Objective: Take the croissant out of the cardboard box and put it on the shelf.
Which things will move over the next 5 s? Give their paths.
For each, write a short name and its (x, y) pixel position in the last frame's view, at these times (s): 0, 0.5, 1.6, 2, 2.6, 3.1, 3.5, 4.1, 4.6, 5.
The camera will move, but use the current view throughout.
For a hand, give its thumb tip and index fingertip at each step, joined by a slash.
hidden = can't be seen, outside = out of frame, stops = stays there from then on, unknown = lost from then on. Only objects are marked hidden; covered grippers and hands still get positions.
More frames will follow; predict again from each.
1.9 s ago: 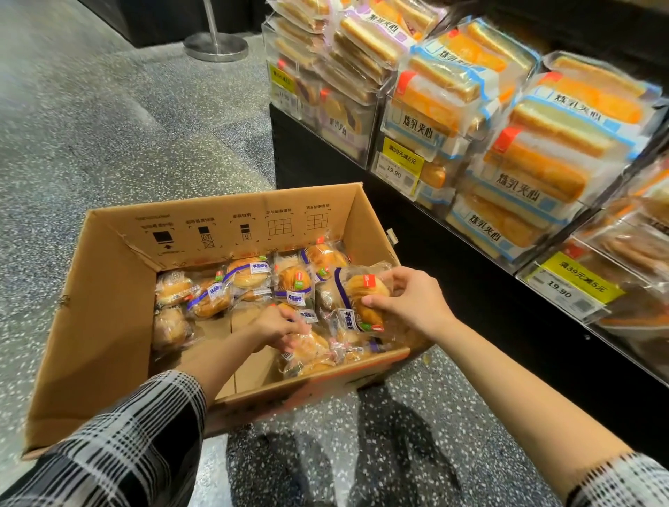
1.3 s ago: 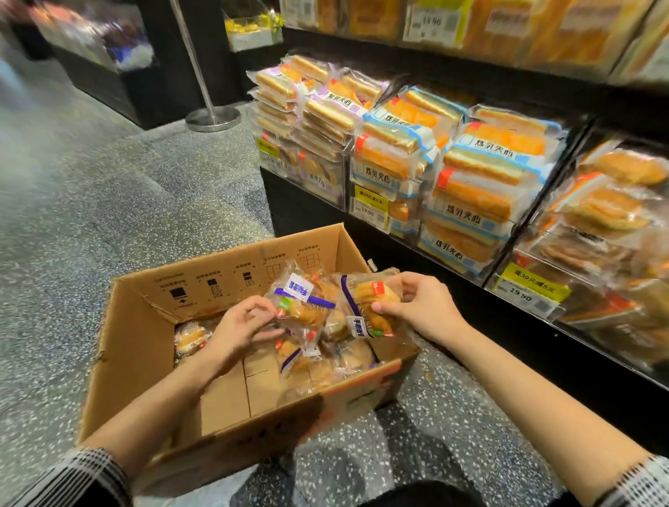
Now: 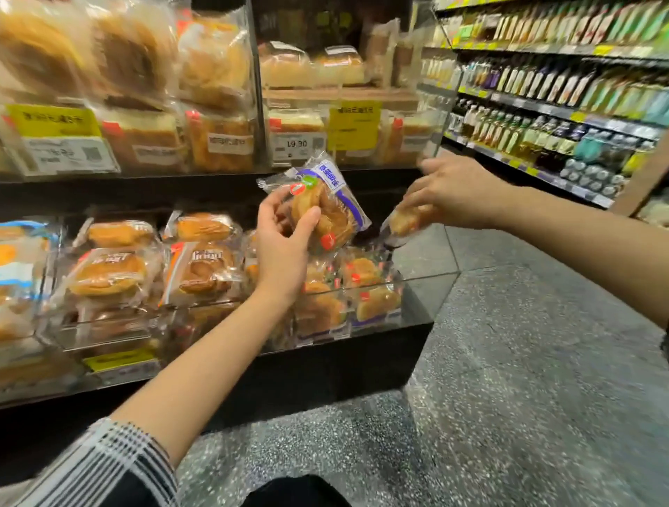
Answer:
wrapped croissant with purple stripe: (403, 222) (409, 242) (395, 250) (388, 253) (388, 253) (388, 253) hidden hidden hidden hidden
wrapped croissant with purple stripe: (324, 209) (340, 238) (345, 241) (416, 240) (414, 293) stops
left hand: (315, 210)/(293, 187) (334, 233)/(315, 221) (319, 224)/(328, 225) (319, 232)/(323, 231) (316, 237)/(319, 234) (340, 246)/(341, 236) (281, 318)/(291, 318) outside outside outside
right hand: (413, 218)/(394, 208) (423, 234)/(404, 239) (314, 234)/(327, 243) (408, 249)/(409, 228) (412, 281)/(420, 275) (413, 245)/(419, 242) (308, 257)/(313, 261) outside outside outside

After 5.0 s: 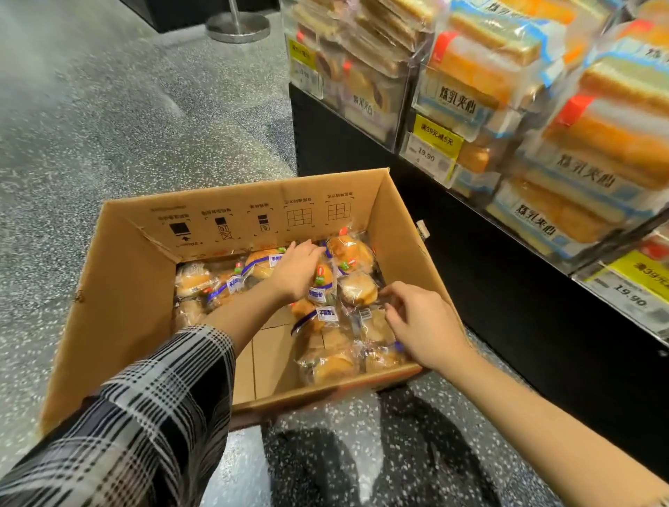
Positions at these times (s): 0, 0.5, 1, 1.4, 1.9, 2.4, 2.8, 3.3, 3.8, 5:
wrapped croissant with purple stripe: (319, 278) (341, 293) (376, 293) (379, 292) (381, 287) (584, 301) hidden hidden outside outside
wrapped croissant with purple stripe: (313, 315) (313, 315) (313, 315) (320, 327) (309, 287) outside hidden hidden hidden hidden
left hand: (309, 277)/(324, 245) (340, 306)/(337, 272) (318, 265)/(316, 285) (324, 332)/(305, 339) (320, 294)/(295, 280) (489, 285)/(444, 224) outside outside outside unknown
right hand: (384, 301)/(381, 296) (366, 317)/(381, 272) (366, 312)/(384, 282) (368, 311)/(387, 279) (369, 302)/(389, 274) (572, 324)/(581, 293) unknown

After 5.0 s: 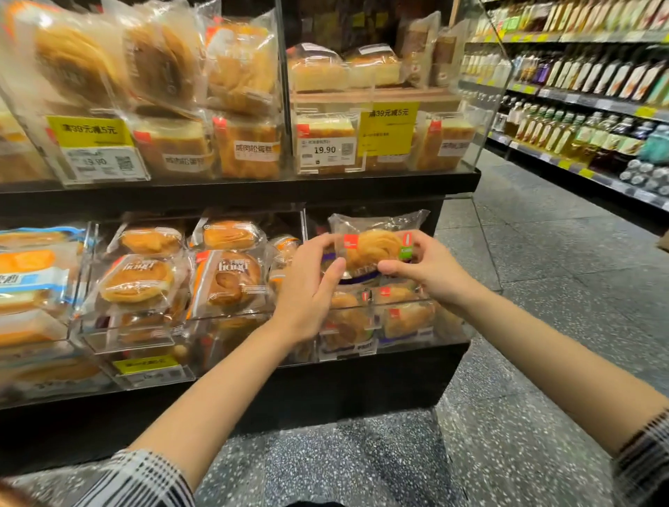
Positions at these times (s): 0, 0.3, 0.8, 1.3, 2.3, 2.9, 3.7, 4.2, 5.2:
wrapped croissant with purple stripe: (374, 248) (417, 235) (389, 240) (390, 242) hidden hidden hidden hidden hidden
left hand: (348, 259)/(347, 239) (346, 270)/(337, 233) (346, 280)/(336, 249) (348, 276)/(340, 262) outside outside outside outside outside
right hand: (376, 268)/(385, 242) (414, 249)/(431, 234) (388, 248)/(399, 234) (404, 236)/(430, 227) outside outside outside outside outside

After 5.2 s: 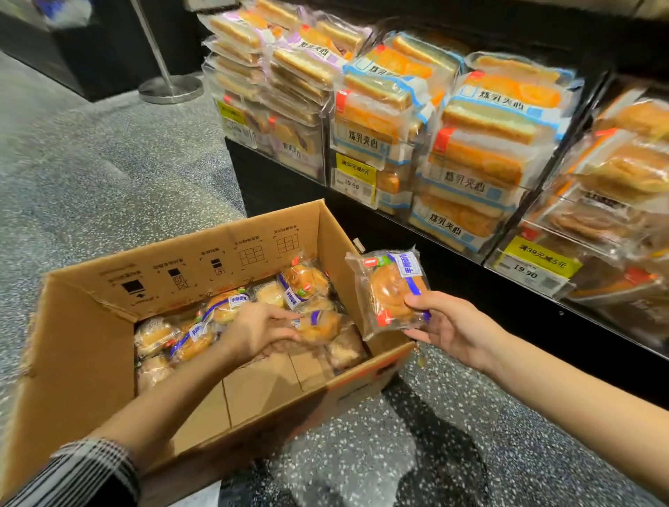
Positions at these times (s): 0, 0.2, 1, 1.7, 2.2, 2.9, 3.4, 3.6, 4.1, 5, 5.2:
wrapped croissant with purple stripe: (392, 292) (398, 287) outside outside outside outside outside outside outside outside outside
wrapped croissant with purple stripe: (317, 324) (315, 313) outside outside outside outside outside outside outside outside hidden
left hand: (302, 338)/(306, 320) (284, 319)/(297, 294) (603, 267)/outside outside outside outside outside outside outside (647, 300)/(661, 299) (473, 290)/(489, 286)
right hand: (407, 305)/(399, 299) (418, 312)/(402, 302) outside outside outside outside outside outside outside outside (532, 199)/(529, 211)

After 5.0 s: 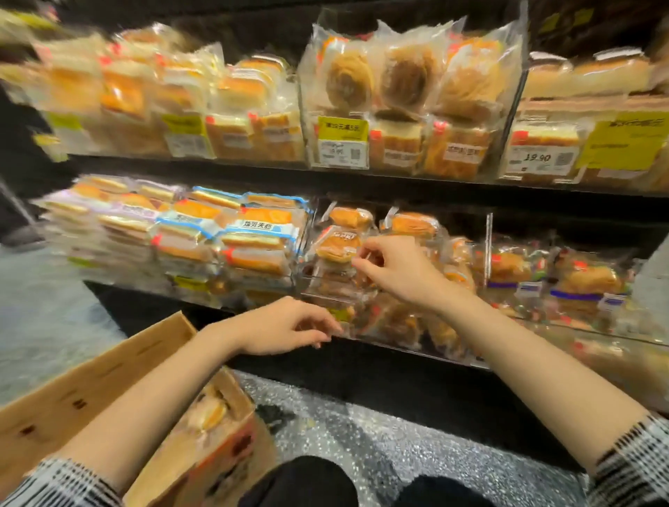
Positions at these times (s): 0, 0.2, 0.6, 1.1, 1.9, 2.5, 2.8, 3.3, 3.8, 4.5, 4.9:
wrapped croissant with purple stripe: hidden hidden (197, 438) (225, 439) (202, 448) (162, 419) (177, 417) (169, 429) (203, 399) (202, 401) (192, 397)
wrapped croissant with purple stripe: (182, 386) (182, 386) (182, 386) (182, 386) (182, 386) (182, 386) (182, 386) (182, 386) (182, 386) (182, 387) (150, 401)
left hand: (330, 336)/(345, 330) (242, 363)/(258, 354) (164, 434)/(179, 422) (204, 471)/(210, 461) (173, 460)/(176, 455) (134, 407)/(126, 438) (129, 406)/(135, 369) (153, 450)/(154, 431) (158, 411)/(170, 421) (180, 396)/(179, 412) (170, 411)/(162, 415)
right hand: (351, 259)/(356, 266) (257, 294)/(261, 300) (187, 368)/(188, 367) (191, 400)/(204, 398) (206, 389)/(202, 385) (156, 436)/(171, 405) (179, 431)/(175, 380) (169, 446)/(178, 411) (203, 417)/(211, 391) (199, 411)/(208, 389) (190, 410)/(194, 383)

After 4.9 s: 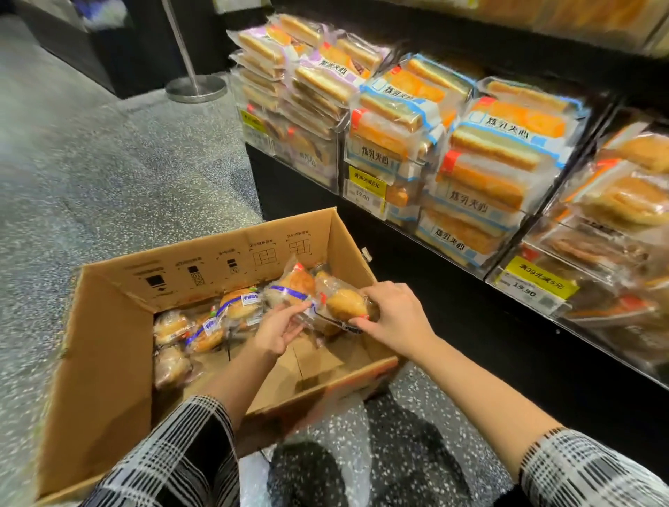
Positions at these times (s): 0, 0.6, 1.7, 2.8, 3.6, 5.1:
wrapped croissant with purple stripe: (345, 304) (570, 274) outside outside outside hidden
wrapped croissant with purple stripe: (295, 287) (476, 249) outside outside outside hidden
left hand: (311, 305)/(302, 305) (451, 261)/(431, 239) outside outside outside (222, 366)/(222, 362)
right hand: (346, 318)/(351, 292) (584, 303)/(635, 244) outside outside outside (312, 336)/(302, 324)

